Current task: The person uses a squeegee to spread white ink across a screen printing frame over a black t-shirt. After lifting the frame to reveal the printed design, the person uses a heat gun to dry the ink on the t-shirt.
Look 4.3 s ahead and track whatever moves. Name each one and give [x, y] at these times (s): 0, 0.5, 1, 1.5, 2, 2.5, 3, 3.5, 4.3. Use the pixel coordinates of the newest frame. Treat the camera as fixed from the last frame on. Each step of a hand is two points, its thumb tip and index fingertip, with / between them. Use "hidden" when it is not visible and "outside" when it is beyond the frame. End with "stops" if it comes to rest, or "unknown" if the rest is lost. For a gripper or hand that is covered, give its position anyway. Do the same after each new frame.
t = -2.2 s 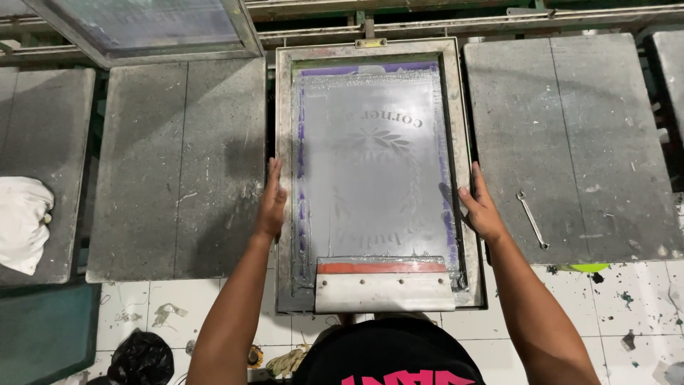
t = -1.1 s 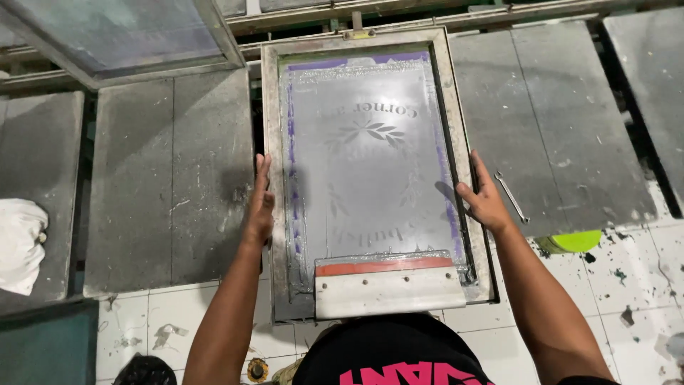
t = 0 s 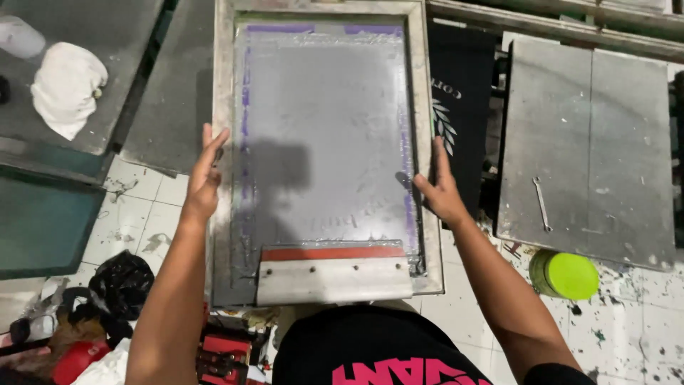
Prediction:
metal screen printing frame with gray mesh: [325, 144] [237, 142] [208, 125] [213, 116] [218, 115] [218, 114] [218, 110] stops
metal squeegee with orange blade: [335, 277] [230, 259] [182, 236] [184, 222] [191, 218] [191, 215] [191, 211] stops
left hand: [215, 173]/[225, 130] [92, 139]/[120, 103] [61, 106]/[96, 80] [86, 93]/[109, 69] [97, 90]/[114, 68] [96, 91]/[117, 68] [92, 82]/[114, 60] [90, 80]/[117, 58] [137, 95]/[147, 76]
right hand: [416, 175]/[441, 139] [312, 169]/[339, 130] [261, 161]/[294, 126] [262, 156]/[293, 123] [265, 152]/[296, 120] [264, 148]/[294, 116] [265, 145]/[298, 114] [267, 145]/[299, 115] [254, 140]/[285, 110]

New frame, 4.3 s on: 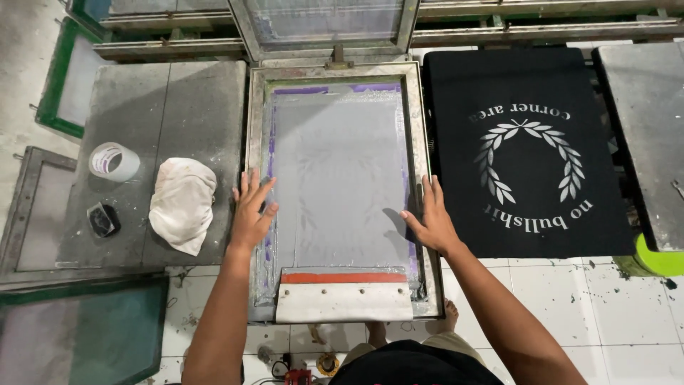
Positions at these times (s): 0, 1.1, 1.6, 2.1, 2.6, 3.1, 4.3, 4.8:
metal screen printing frame with gray mesh: [339, 187] [322, 186] stops
silver wrench: [679, 190] [679, 190] [679, 190] [679, 190] [663, 205] [667, 203] outside outside
left hand: [280, 202]/[276, 178] [429, 228]/[428, 187] [494, 239]/[495, 197] [558, 254]/[546, 207] [627, 247]/[631, 216] [652, 244]/[663, 214] outside outside

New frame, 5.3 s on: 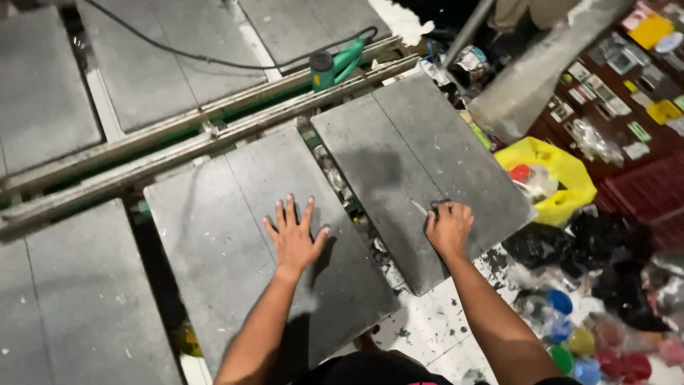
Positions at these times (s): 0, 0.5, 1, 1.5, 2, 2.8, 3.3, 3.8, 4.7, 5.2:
green heat gun: [329, 67] [329, 67] [325, 71] [324, 74] [307, 47] [132, 306] outside outside outside outside
left hand: [329, 233]/[311, 203] [327, 220]/[302, 195] [326, 217]/[301, 194] [323, 216]/[296, 191] [323, 216]/[300, 195] outside outside outside outside outside
right hand: [431, 213]/[435, 209] [370, 104]/[362, 88] [342, 61]/[340, 56] [348, 73]/[341, 64] [327, 51]/[326, 31] [171, 311]/[171, 289] outside outside outside outside

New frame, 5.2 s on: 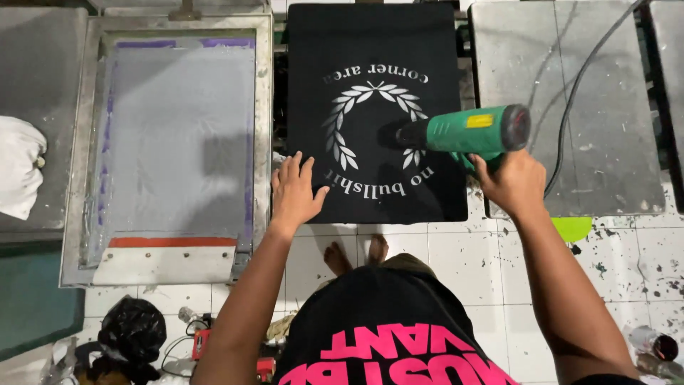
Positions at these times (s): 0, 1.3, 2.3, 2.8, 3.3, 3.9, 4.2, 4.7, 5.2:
green heat gun: [470, 130] [466, 125] [452, 128] [462, 109] [449, 114] stops
left hand: [326, 189]/[310, 161] [318, 193]/[303, 162] [310, 194]/[297, 167] [316, 198]/[305, 163] [312, 205]/[298, 175] [314, 202]/[300, 172] [316, 203]/[301, 168] [313, 205]/[291, 170] [311, 234]/[304, 205]
right hand: [476, 161]/[504, 162] [478, 159]/[507, 152] [461, 163]/[491, 152] [474, 138]/[501, 131] [468, 148]/[488, 133] [462, 159]/[484, 133] [458, 154]/[481, 130] [460, 147]/[485, 125] [461, 152]/[485, 125]

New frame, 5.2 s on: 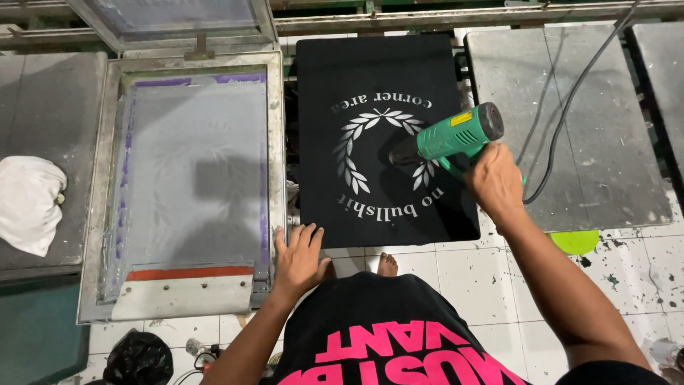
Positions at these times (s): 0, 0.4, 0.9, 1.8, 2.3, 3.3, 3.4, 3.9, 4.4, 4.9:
green heat gun: [453, 135] [457, 128] [459, 125] [441, 123] [412, 112] [408, 107] [412, 109] [414, 110] [405, 101] [381, 82]
left hand: [329, 258]/[321, 230] [330, 259]/[321, 230] [326, 253]/[317, 228] [329, 249]/[321, 222] [329, 254]/[321, 224] [337, 254]/[330, 219] stops
right hand: [472, 171]/[494, 146] [477, 155]/[496, 140] [480, 158]/[499, 140] [449, 150]/[468, 139] [421, 142]/[440, 134] [415, 137]/[436, 131] [418, 137]/[439, 132] [421, 138]/[441, 132] [410, 127]/[431, 122] [384, 109]/[405, 104]

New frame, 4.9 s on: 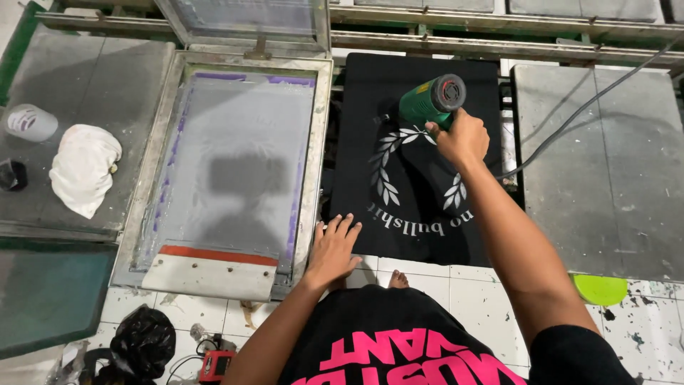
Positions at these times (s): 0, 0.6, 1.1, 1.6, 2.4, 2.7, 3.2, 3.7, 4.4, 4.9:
green heat gun: [431, 101] [427, 101] [459, 107] [481, 123] [467, 176] [447, 201] [432, 196] [431, 196] [430, 212] [422, 206]
left hand: [358, 260]/[359, 225] [356, 258]/[359, 225] [363, 255]/[359, 219] [359, 206]/[356, 177] [352, 216]/[347, 187] [354, 231]/[348, 198] [355, 253]/[346, 220] [360, 251]/[351, 218] [339, 269]/[345, 236] [338, 266]/[342, 235]
right hand: [430, 126]/[451, 124] [427, 126]/[447, 124] [457, 132]/[475, 132] [479, 149]/[499, 148] [478, 199]/[501, 196] [468, 221]/[478, 201] [459, 211]/[464, 197] [457, 212]/[462, 199] [461, 229]/[462, 212] [452, 229]/[457, 212]

